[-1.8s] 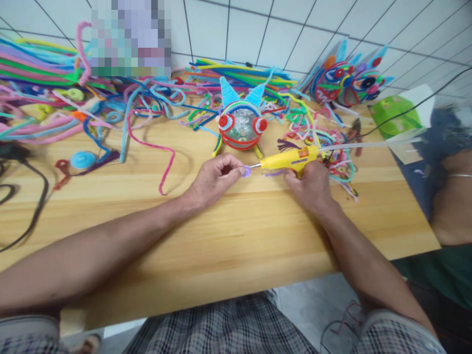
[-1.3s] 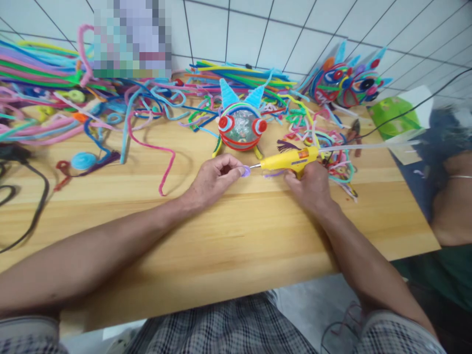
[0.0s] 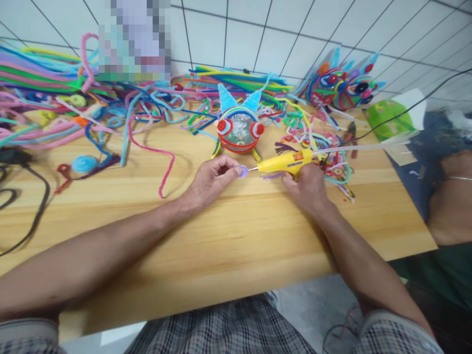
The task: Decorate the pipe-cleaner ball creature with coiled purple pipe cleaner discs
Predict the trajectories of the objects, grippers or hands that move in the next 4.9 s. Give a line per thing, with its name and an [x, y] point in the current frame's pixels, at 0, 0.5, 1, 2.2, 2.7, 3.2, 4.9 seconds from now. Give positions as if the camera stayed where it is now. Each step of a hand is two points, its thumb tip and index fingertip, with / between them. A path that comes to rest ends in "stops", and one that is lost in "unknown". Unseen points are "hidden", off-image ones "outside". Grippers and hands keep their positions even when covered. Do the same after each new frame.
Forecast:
yellow hot glue gun: [289, 161] [291, 160] [339, 138] outside [403, 162] hidden hidden
right hand: [285, 174]/[288, 176] [285, 172]/[288, 176] [318, 148]/[315, 149] outside [381, 156]/[380, 165] unknown

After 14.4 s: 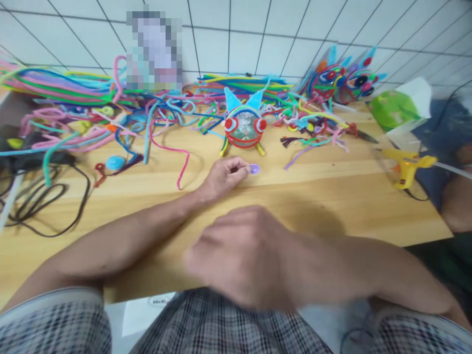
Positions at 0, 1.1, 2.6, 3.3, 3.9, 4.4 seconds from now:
coiled purple pipe cleaner disc: [254, 169] [257, 170] [265, 183] stops
left hand: [252, 170]/[248, 175] [251, 171]/[252, 175] [254, 186]/[260, 186] stops

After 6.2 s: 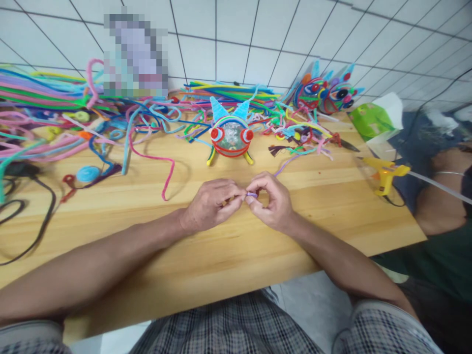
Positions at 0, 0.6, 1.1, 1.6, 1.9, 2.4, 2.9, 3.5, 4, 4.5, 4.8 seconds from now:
right hand: [249, 195]/[249, 195] [249, 196]/[250, 196] [249, 196]/[250, 197] [249, 197]/[250, 196] [250, 196]/[251, 197] [249, 198]/[251, 197] [248, 199]/[251, 194] [256, 189]/[254, 194] [257, 190]/[257, 189] [259, 184]/[257, 188] [254, 188]/[260, 185]

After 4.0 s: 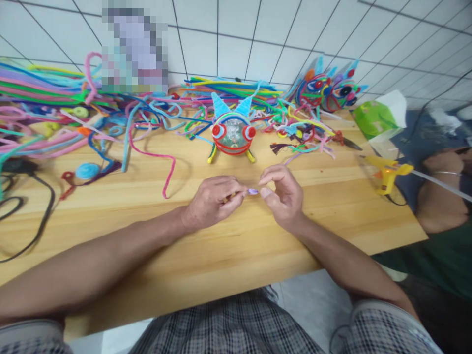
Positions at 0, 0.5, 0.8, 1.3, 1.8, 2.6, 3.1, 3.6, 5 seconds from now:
right hand: [260, 188]/[259, 187] [261, 182]/[260, 186] [257, 186]/[263, 183] [257, 193]/[261, 193] [253, 191]/[253, 188] [252, 200]/[251, 198] stops

